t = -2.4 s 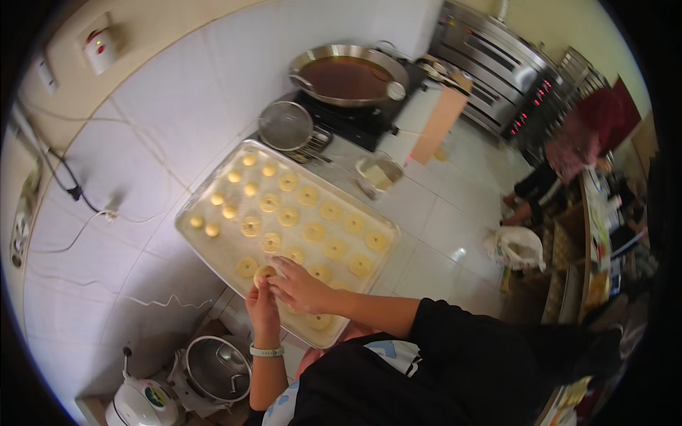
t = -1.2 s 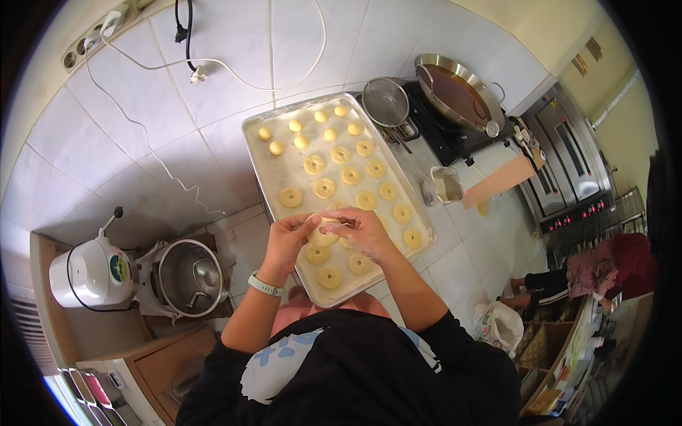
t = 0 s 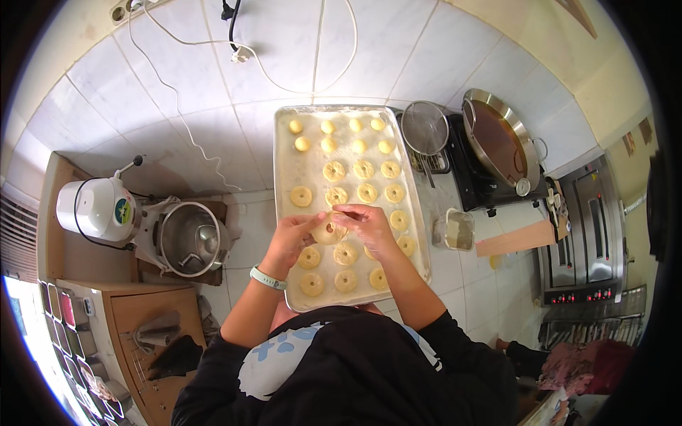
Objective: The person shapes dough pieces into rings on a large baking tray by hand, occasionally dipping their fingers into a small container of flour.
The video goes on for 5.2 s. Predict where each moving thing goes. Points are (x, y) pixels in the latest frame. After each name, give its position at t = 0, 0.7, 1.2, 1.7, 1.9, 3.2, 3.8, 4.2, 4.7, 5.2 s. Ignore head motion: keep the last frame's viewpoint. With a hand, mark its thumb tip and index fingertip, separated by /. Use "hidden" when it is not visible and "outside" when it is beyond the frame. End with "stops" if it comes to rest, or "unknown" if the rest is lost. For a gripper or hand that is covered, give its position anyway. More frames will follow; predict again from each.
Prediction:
pale yellow dough ring: (328, 229) (326, 223) (323, 190) (298, 166) stops
pale yellow dough ring: (300, 196) (300, 196) (300, 196) (300, 196) (300, 196) (321, 213) (329, 226) (327, 220) (327, 228) (324, 227)
left hand: (320, 213)/(325, 221) (323, 201)/(326, 211) (275, 183)/(282, 184) (234, 208)/(242, 208) (268, 195)/(267, 191) (311, 200)/(315, 195) (321, 204)/(326, 208) (322, 200)/(327, 207) (323, 205)/(327, 214) (315, 204)/(320, 210)
right hand: (334, 223)/(332, 209) (331, 216)/(326, 202) (317, 185)/(314, 181) (311, 152)/(309, 141) (362, 164)/(361, 157) (327, 204)/(325, 190) (333, 215)/(330, 203) (333, 212)/(330, 197) (333, 215)/(330, 204) (319, 217)/(315, 208)

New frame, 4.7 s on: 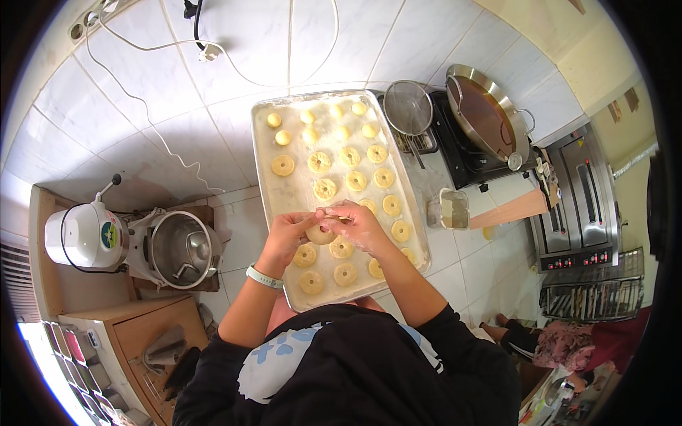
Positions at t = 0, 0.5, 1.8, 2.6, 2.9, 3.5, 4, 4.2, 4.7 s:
pale yellow dough ring: (322, 229) (319, 228) (287, 192) stops
pale yellow dough ring: (297, 221) (297, 221) (297, 221) (327, 227) (324, 223) (328, 230) (310, 224) (293, 229) (291, 224)
left hand: (317, 213)/(322, 221) (308, 212)/(314, 217) (288, 204)/(289, 200) (327, 221)/(327, 213) (323, 213)/(326, 207) (324, 213)/(328, 217) (275, 211)/(278, 211) (222, 226)/(229, 224) (282, 245)/(278, 233)
right hand: (329, 221)/(324, 209) (314, 225)/(308, 213) (449, 199)/(448, 198) (347, 221)/(345, 205) (335, 215)/(332, 203) (337, 221)/(333, 208) (307, 222)/(303, 215) (290, 225)/(288, 217) (302, 250)/(301, 239)

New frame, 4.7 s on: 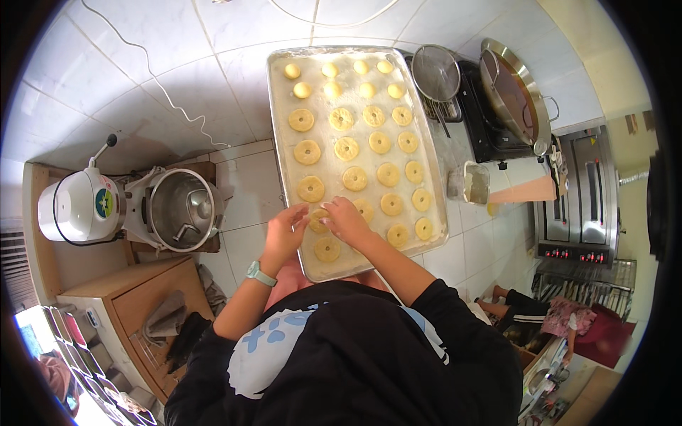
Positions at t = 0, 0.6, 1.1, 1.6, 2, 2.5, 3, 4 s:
pale yellow dough ring: (319, 220) (335, 219) (321, 227) (318, 228) (329, 223) (322, 218) stops
left hand: (305, 218)/(301, 204) (330, 220)/(335, 215) (312, 225)/(316, 230) (308, 232)/(313, 239) (308, 233)/(308, 228) (283, 233)/(284, 227) (325, 257)/(328, 243) (311, 248)/(316, 248)
right hand: (325, 222)/(324, 210) (340, 224)/(338, 210) (323, 238)/(322, 220) (326, 246)/(328, 225) (324, 242)/(318, 231) (338, 243)/(340, 238) (330, 260)/(332, 251) (326, 260)/(326, 243)

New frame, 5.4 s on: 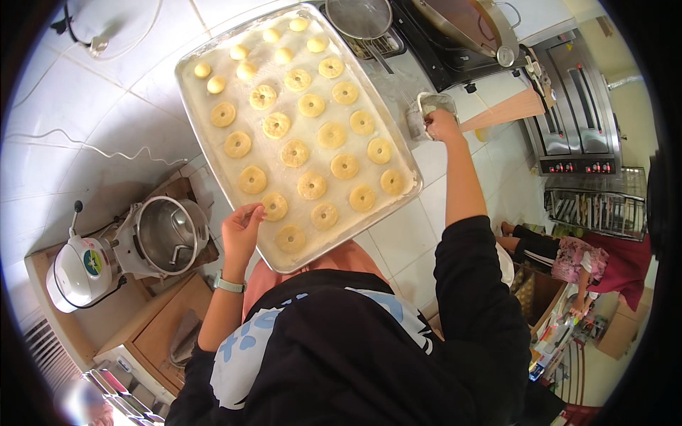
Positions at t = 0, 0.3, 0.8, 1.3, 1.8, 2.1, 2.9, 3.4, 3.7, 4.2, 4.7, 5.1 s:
round pale yellow dough piece: (317, 44) (317, 44) (317, 44) (318, 45) (323, 39) (318, 39) (292, 145) (251, 200) (247, 211) (231, 256) (231, 270) (230, 287)
left hand: (262, 209)/(261, 206) (303, 168)/(307, 169) (271, 81)/(315, 82) (229, 147)/(253, 134) (230, 147)/(250, 135) (230, 152)/(248, 140) (273, 154)/(289, 153) (236, 219)/(250, 212) (223, 249)/(222, 228) (201, 281)/(210, 267) (202, 283)/(214, 273) (209, 293)/(221, 284)
right hand: (430, 121)/(428, 115) (436, 108)/(436, 109) (326, 76)/(337, 53) (300, 45)/(308, 25) (333, 28)/(326, 22) (327, 31)/(321, 27) (288, 155)/(294, 140) (250, 237)/(247, 216) (236, 246)/(231, 222) (223, 285)/(216, 265) (224, 296)/(220, 274) (226, 306)/(219, 284)

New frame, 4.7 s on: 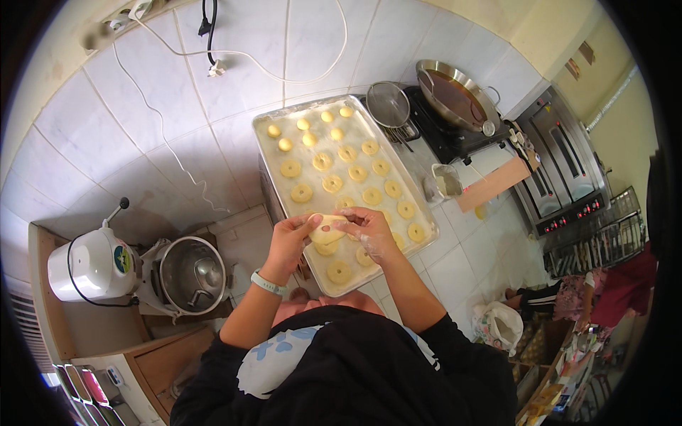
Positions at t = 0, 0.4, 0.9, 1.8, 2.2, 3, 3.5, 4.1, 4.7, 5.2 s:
round pale yellow dough piece: (327, 229) (325, 239) (328, 241) (348, 234) (357, 224) (361, 125) stops
left hand: (318, 218)/(323, 220) (320, 228)/(324, 231) (323, 229)/(327, 234) (352, 214)/(353, 222) (370, 193)/(368, 205) (323, 180)/(326, 184) (337, 164)/(342, 168) (354, 132)/(376, 136) (315, 166)/(330, 164) (313, 171)/(324, 169)
right hand: (334, 229)/(331, 217) (333, 238)/(328, 225) (336, 241)/(333, 226) (358, 225)/(353, 212) (373, 205)/(365, 190) (369, 112)/(366, 109) (444, 154)/(445, 156) (383, 143)/(379, 135) (339, 124)/(338, 109) (354, 113)/(347, 111)

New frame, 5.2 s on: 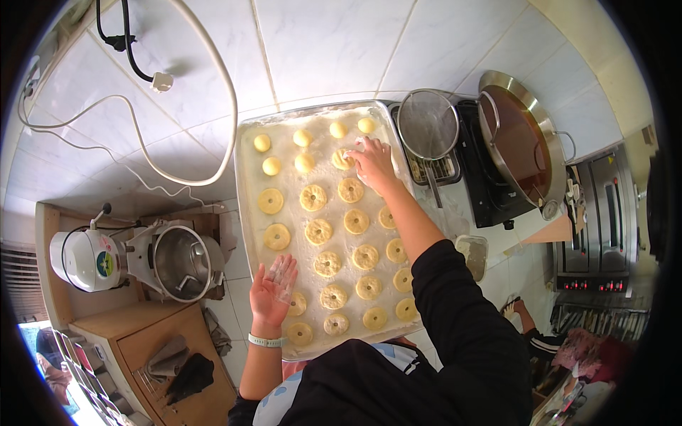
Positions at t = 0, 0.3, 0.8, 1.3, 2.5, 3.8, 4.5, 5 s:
round pale yellow dough piece: (343, 159) (342, 159) (304, 271) (288, 322) (286, 370) (380, 312) (359, 190) (337, 160)
left hand: (260, 267)/(281, 257) (260, 273)/(280, 263) (293, 294)/(305, 288) (277, 367)/(288, 357) (265, 397)/(274, 388) (380, 313)/(381, 309) (278, 288)/(284, 276) (247, 272)/(258, 268)
right hand: (359, 162)/(349, 156) (349, 169)/(345, 160) (305, 293)/(309, 280) (287, 370)/(287, 358) (285, 404)/(283, 390) (396, 319)/(387, 303) (359, 193)/(355, 185) (377, 161)/(374, 152)

